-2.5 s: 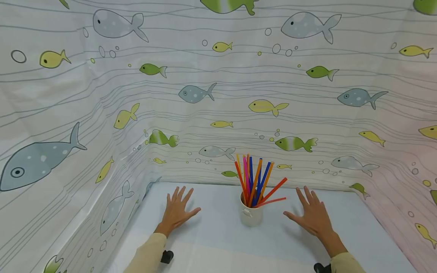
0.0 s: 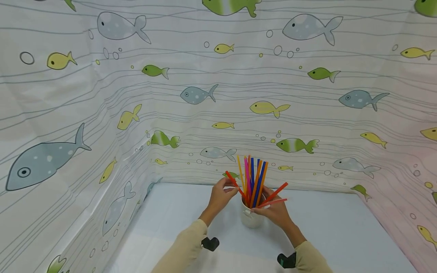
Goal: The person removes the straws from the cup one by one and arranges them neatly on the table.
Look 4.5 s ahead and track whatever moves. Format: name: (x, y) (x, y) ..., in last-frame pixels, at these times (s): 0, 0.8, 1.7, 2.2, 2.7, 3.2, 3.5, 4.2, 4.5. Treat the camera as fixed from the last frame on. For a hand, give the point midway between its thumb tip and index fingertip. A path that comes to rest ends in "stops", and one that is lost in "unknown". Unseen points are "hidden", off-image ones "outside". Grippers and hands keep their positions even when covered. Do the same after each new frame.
red straw: (240, 192) (241, 194) (238, 186) (232, 172) (222, 167) (221, 181) (221, 195) (222, 215) (221, 222)
left hand: (233, 185) (234, 189) (231, 180) (224, 164) (215, 158) (215, 170) (216, 181) (219, 198) (219, 204)

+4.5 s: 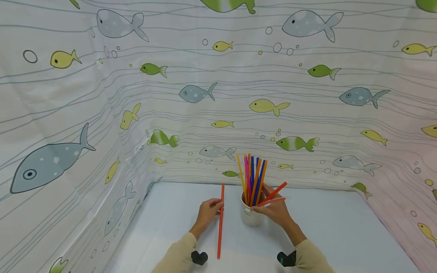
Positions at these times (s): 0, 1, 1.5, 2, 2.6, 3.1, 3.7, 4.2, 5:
red straw: (221, 221) (220, 226) (227, 229) (232, 229) (226, 229) stops
left hand: (219, 203) (219, 209) (219, 210) (226, 214) (224, 217) (221, 217) (226, 200) (246, 193) (260, 201)

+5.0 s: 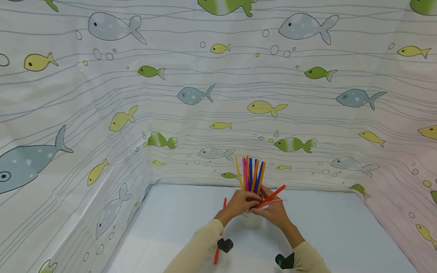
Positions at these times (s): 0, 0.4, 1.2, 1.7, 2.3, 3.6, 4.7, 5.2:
red straw: (268, 199) (269, 200) (263, 193) (259, 185) (245, 169) (215, 192) (214, 220) (214, 225)
left hand: (258, 203) (259, 205) (257, 198) (253, 186) (241, 169) (211, 190) (210, 214) (211, 219)

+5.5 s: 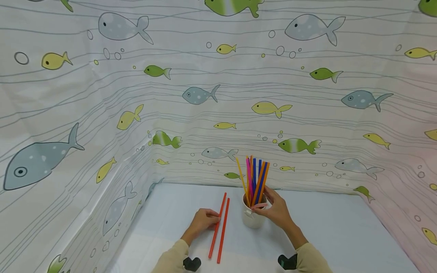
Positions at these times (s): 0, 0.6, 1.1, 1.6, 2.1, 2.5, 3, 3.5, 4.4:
left hand: (215, 220) (216, 221) (216, 222) (220, 227) (220, 225) (219, 224) (227, 199) (241, 186) (248, 180)

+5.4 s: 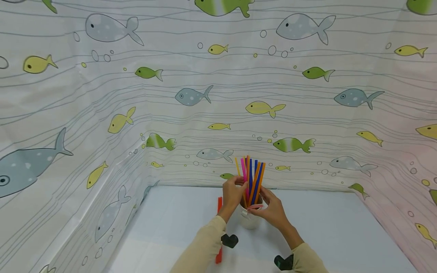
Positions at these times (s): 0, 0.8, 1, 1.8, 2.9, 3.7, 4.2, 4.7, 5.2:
bright pink straw: (246, 183) (239, 171) (236, 167) (218, 167) (210, 208) (212, 224) (215, 227) stops
left hand: (243, 181) (234, 165) (231, 161) (213, 160) (206, 195) (210, 211) (212, 214) stops

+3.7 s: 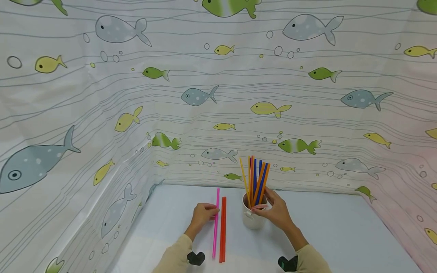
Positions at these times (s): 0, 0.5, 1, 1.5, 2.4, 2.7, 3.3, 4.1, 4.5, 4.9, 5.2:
left hand: (214, 210) (216, 214) (216, 215) (216, 216) (219, 201) (228, 195) (247, 192) (252, 194) stops

